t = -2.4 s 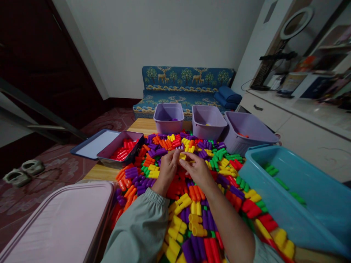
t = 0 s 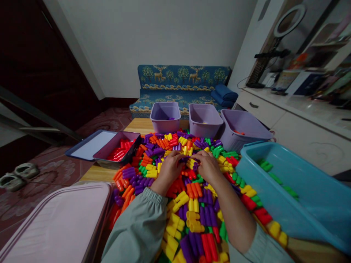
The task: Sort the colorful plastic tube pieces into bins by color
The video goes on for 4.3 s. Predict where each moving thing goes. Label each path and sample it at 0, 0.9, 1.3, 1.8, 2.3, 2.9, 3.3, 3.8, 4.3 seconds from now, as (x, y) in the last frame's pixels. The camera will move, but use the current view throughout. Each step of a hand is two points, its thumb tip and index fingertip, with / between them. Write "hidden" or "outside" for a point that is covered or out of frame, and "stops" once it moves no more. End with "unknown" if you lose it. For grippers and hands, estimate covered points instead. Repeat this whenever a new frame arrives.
orange tube pieces: hidden hidden hidden (187, 192) (187, 158) (193, 165) (189, 162) (189, 164) (189, 166)
red tube piece: hidden (187, 169) (193, 168) (193, 164) (193, 161) (194, 153) (192, 152) (195, 165) hidden
left hand: (182, 163)/(187, 156) (178, 166)/(182, 162) (172, 179)/(176, 170) (175, 185)/(179, 177) (183, 163)/(188, 154) (192, 167)/(189, 148) (198, 167)/(190, 147) (172, 155)/(170, 147) (180, 157)/(176, 148)
right hand: (201, 164)/(191, 157) (187, 170)/(188, 170) (194, 171)/(196, 172) (190, 201)/(183, 178) (189, 163)/(184, 151) (191, 154)/(191, 146) (190, 153)/(190, 145) (194, 166)/(188, 160) (192, 168)/(187, 161)

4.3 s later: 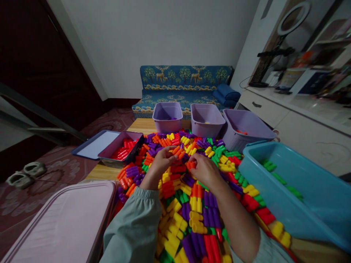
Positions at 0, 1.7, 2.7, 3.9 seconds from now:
orange tube pieces: (191, 165) (241, 125) hidden hidden
left hand: (182, 156)/(178, 148) (183, 158)/(184, 155) (185, 160)/(186, 157) (201, 186)/(209, 180)
right hand: (194, 167)/(189, 161) (248, 121)/(246, 120) (211, 165)/(209, 155) (204, 164)/(198, 154)

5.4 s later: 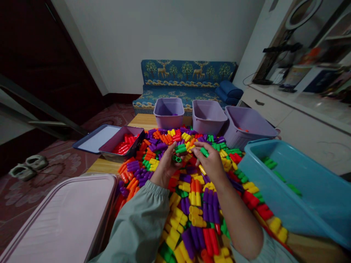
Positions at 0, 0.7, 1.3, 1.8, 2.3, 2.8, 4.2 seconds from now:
green tube pieces: (204, 152) (189, 151) (186, 156) (190, 155) (265, 142) (283, 158) hidden
left hand: (178, 142)/(181, 148) (183, 143)/(186, 147) (184, 140)/(189, 140) (190, 142)/(191, 138) (186, 141)/(189, 141) (194, 156)/(193, 153) (160, 152)/(161, 148)
right hand: (192, 149)/(192, 144) (190, 155)/(188, 147) (187, 160)/(181, 151) (186, 156)/(182, 149) (263, 141)/(269, 139) (288, 150)/(283, 147) (198, 164)/(195, 158)

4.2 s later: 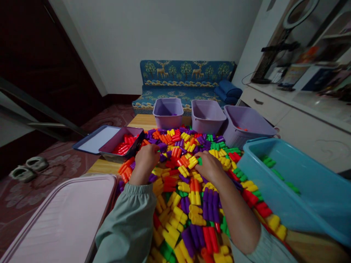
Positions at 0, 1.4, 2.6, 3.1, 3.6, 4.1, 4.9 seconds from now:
green tube pieces: (200, 161) (200, 155) (198, 151) (259, 139) (277, 145) (277, 145) hidden
left hand: (160, 152)/(161, 149) (174, 153)/(172, 155) (192, 151)/(191, 147) (188, 162)/(190, 155) (188, 162)/(189, 155) (185, 157)/(183, 142) (191, 164)/(197, 154)
right hand: (197, 164)/(194, 158) (195, 159)/(196, 151) (195, 145)/(196, 145) (268, 137)/(260, 135) (286, 146)/(285, 142) (290, 149)/(286, 140) (289, 154)/(272, 141)

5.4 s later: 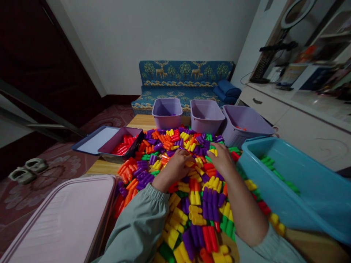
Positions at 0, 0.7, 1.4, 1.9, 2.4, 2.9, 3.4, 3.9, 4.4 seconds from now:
yellow tube pieces: (190, 164) (184, 152) (188, 149) (189, 147) (189, 146) (187, 151) hidden hidden hidden
left hand: (191, 167)/(197, 163) (189, 157)/(189, 146) (193, 157)/(191, 151) (192, 152)/(189, 141) (187, 151)/(191, 142) (191, 152)/(192, 148) (169, 149)/(168, 142) (154, 151)/(150, 145) (159, 154)/(158, 150)
right hand: (209, 150)/(209, 144) (200, 155)/(198, 145) (188, 152)/(190, 153) (189, 149)/(189, 148) (189, 152)/(190, 150) (189, 158)/(189, 155) (203, 152)/(203, 146) (199, 156)/(198, 153) (197, 157)/(198, 153)

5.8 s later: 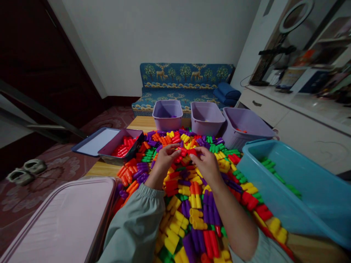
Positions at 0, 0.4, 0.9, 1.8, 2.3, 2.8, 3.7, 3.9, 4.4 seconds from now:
red tube pieces: (189, 153) (189, 150) (187, 152) (174, 150) (126, 144) (130, 142) hidden hidden hidden
orange tube block: hidden hidden hidden hidden (167, 149) (167, 149) (166, 154) (167, 159) (173, 155)
left hand: (183, 151)/(181, 146) (182, 150)/(184, 147) (173, 144)/(186, 145) (176, 148)/(177, 146) (125, 141)/(121, 142) (131, 139)/(127, 140) (163, 159)/(168, 149) (167, 163)/(170, 154) (180, 160)/(176, 154)
right hand: (190, 154)/(191, 152) (191, 150)/(194, 149) (197, 146)/(197, 145) (186, 157)/(183, 153) (187, 156)/(185, 153) (189, 156)/(187, 153) (190, 155)/(187, 154) (190, 156)/(188, 154) (186, 157)/(185, 153)

